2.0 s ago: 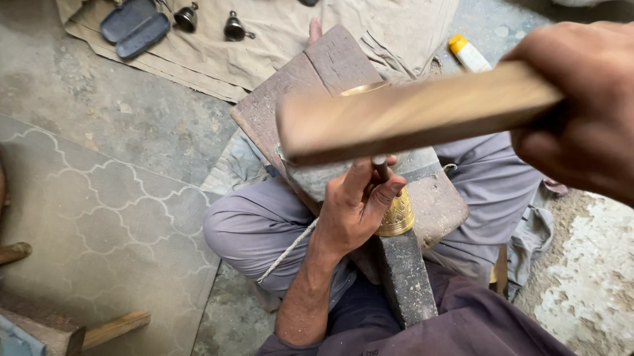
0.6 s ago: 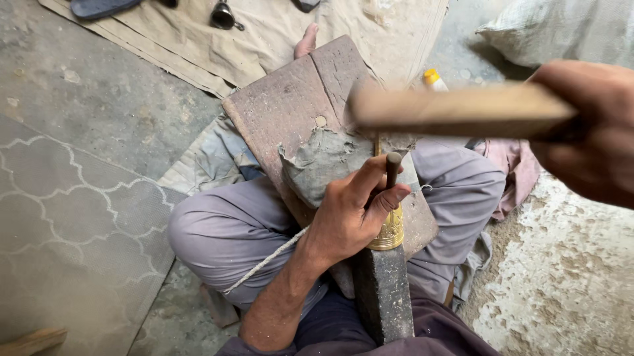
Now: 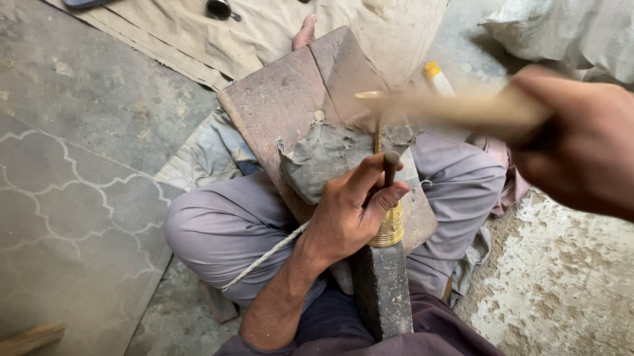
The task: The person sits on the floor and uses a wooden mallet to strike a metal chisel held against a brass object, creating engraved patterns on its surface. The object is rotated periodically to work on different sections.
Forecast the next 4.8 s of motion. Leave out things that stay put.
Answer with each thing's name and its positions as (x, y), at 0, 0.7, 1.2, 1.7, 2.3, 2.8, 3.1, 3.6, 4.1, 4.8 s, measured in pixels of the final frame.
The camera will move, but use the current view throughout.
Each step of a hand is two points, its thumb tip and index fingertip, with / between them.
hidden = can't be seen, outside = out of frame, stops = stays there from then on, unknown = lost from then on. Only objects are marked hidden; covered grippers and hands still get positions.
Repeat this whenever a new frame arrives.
wooden mallet stick: (466, 111) (422, 126) (425, 131) (452, 79) (438, 138) (450, 124) (468, 94) (460, 169) (420, 172) (417, 173)
metal chisel: (389, 171) (381, 178) (382, 180) (386, 183) (388, 189) (388, 192) (386, 193) (330, 224) (278, 254) (291, 289)
engraved brass goblet: (389, 223) (389, 223) (389, 223) (389, 223) (389, 223) (389, 223) (389, 223) (389, 223) (400, 224) (425, 225)
left hand: (405, 192)/(398, 163) (394, 198)/(390, 162) (402, 200)/(397, 169) (396, 202)/(396, 173) (400, 208)/(399, 179) (399, 209)/(400, 182) (397, 213)/(396, 187) (396, 215)/(392, 192) (296, 254)/(281, 239) (300, 289)/(284, 281)
right hand: (510, 139)/(509, 109) (492, 127)/(495, 97) (502, 144)/(493, 109) (485, 151)/(483, 114) (509, 146)/(490, 111) (506, 151)/(500, 114) (506, 149)/(500, 113) (541, 164)/(520, 130) (415, 249)/(443, 215) (414, 235)/(448, 206)

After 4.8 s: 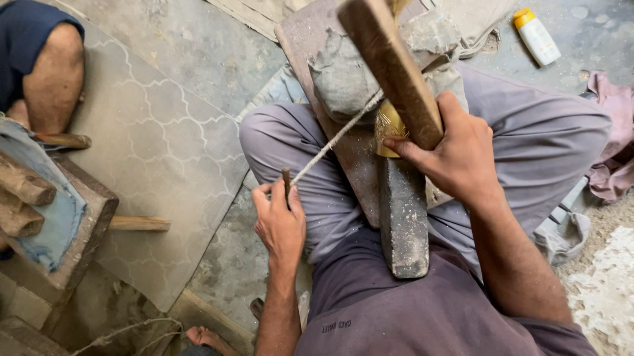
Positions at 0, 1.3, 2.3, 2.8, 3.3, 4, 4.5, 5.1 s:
wooden mallet stick: (394, 74) (517, 60) (504, 17) (423, 95) (423, 114) (443, 118) (556, 60) (443, 95)
metal chisel: (287, 188) (362, 116) (363, 111) hidden hidden hidden (394, 116) (379, 121)
engraved brass goblet: (390, 121) (366, 95) stops
left hand: (295, 190)/(283, 180) (378, 126)/(370, 106) (380, 122)/(370, 103) (378, 128)/(375, 105) (383, 138)/(382, 119) (383, 130)/(379, 112) (403, 127)/(403, 103) (389, 134)/(386, 118)
right hand: (389, 140)/(432, 117) (501, 146)/(520, 124) (476, 84)/(495, 51) (518, 71)/(502, 35) (526, 97)/(507, 60) (531, 117)/(524, 81) (521, 139)/(524, 107) (520, 113)/(515, 72)

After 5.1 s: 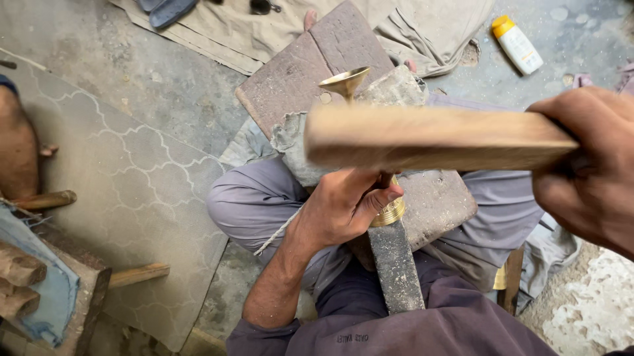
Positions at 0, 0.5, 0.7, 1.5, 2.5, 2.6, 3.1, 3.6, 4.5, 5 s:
wooden mallet stick: (451, 138) (405, 127) (374, 153) (364, 104) (318, 89) (307, 89) (294, 81) (285, 111) (530, 71) (578, 69)
metal chisel: (384, 181) (317, 196) (302, 218) (248, 220) (249, 221) (246, 219) (241, 191) (241, 180) (340, 130) (425, 128)
engraved brass goblet: (388, 206) (396, 191) (419, 147) (416, 121) (392, 125) (395, 124) (381, 96) (337, 98) (400, 224) (400, 224)
left hand: (397, 195)/(392, 174) (341, 195)/(332, 183) (316, 226)/(300, 206) (255, 229)/(239, 223) (260, 228)/(245, 224) (258, 223)/(243, 218) (252, 198)/(237, 193) (250, 174)/(236, 163) (372, 152)/(351, 120) (433, 158)/(413, 125)
right hand: (543, 156)/(531, 112) (422, 210)/(454, 166) (402, 215)/(432, 176) (380, 168)/(417, 130) (356, 160)/(396, 112) (355, 159)/(394, 110) (350, 153)/(380, 104) (343, 171)/(352, 109) (496, 147)/(519, 117) (518, 135)/(539, 114)

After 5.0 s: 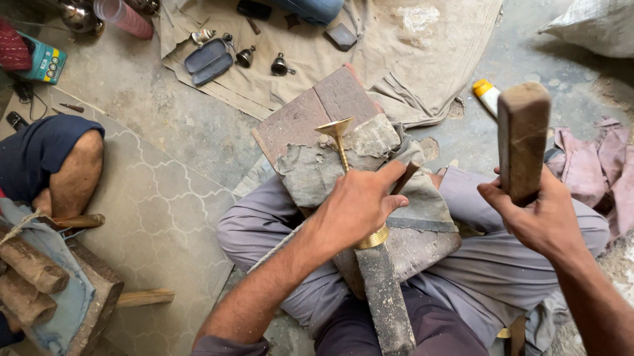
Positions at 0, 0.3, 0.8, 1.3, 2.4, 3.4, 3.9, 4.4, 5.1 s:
wooden mallet stick: (522, 148) (546, 144) (490, 174) (503, 174) (511, 153) (488, 175) (519, 138) (507, 131) (508, 118)
right hand: (486, 193)/(502, 179) (492, 191)/(500, 171) (502, 197)/(503, 170) (519, 193)/(518, 164) (496, 198)/(496, 182) (515, 192)/(510, 171) (495, 186)/(496, 168) (504, 186)/(506, 157) (501, 175)/(503, 146)

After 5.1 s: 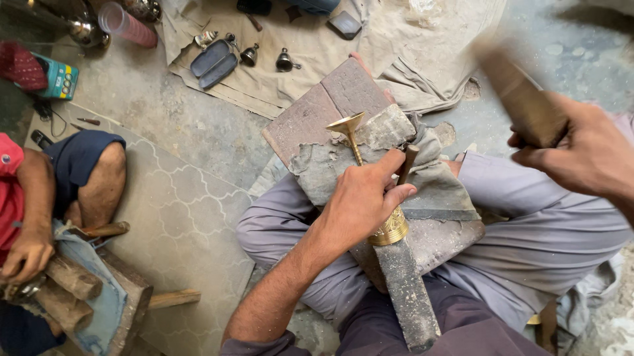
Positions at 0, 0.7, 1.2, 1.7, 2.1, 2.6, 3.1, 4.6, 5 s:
wooden mallet stick: (520, 94) (498, 131) (556, 85) (529, 73) (510, 106) (461, 157) (465, 168) (466, 155) (582, 66)
metal chisel: (406, 166) (402, 163) (404, 162) (400, 162) (364, 180) (362, 203) (375, 206) (377, 197) (370, 199)
left hand: (415, 189)/(401, 165) (410, 185)/(393, 166) (414, 183)/(397, 165) (409, 181)/(390, 166) (387, 191)/(364, 177) (383, 205)/(364, 191) (391, 207)/(371, 189) (394, 209)/(376, 183) (389, 208)/(367, 188)
right hand: (514, 155)/(515, 125) (536, 154)/(522, 114) (516, 142)/(531, 117) (520, 143)/(524, 101) (544, 145)/(550, 110) (520, 154)/(490, 118) (542, 166)/(506, 132) (535, 155)/(503, 126) (531, 150)/(538, 131)

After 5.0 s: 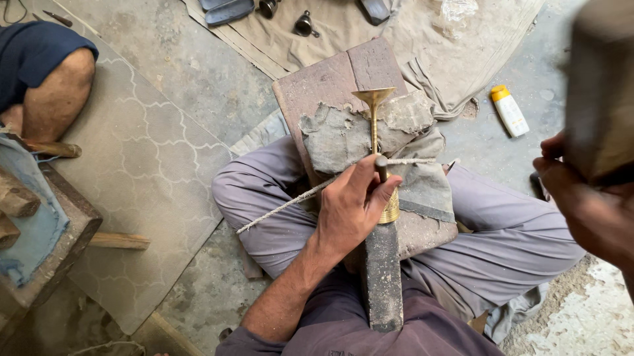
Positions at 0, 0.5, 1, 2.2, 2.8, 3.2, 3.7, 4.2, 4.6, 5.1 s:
wooden mallet stick: (602, 94) (481, 144) (490, 143) (488, 138) (601, 70) (504, 135) (502, 138) (499, 132) (574, 92) (519, 204)
metal chisel: (382, 172) (387, 170) (390, 165) (396, 162) (388, 160) (394, 160) (403, 160) (396, 158) (407, 152) (404, 139)
left hand: (399, 184)/(382, 160) (400, 183)/(386, 154) (401, 183)/(389, 153) (405, 183)/(393, 157) (402, 174)/(389, 149) (406, 177)/(394, 149) (409, 180)/(398, 154) (406, 175)/(396, 148) (415, 174)/(402, 148) (411, 161)/(401, 126)
right hand: (535, 160)/(546, 145) (544, 161)/(533, 130) (556, 164)/(540, 135) (542, 167)/(531, 129) (519, 152)/(566, 105) (545, 149)/(537, 126) (548, 164)/(539, 134) (558, 149)/(550, 123) (529, 152)/(557, 113) (491, 203)/(505, 198)

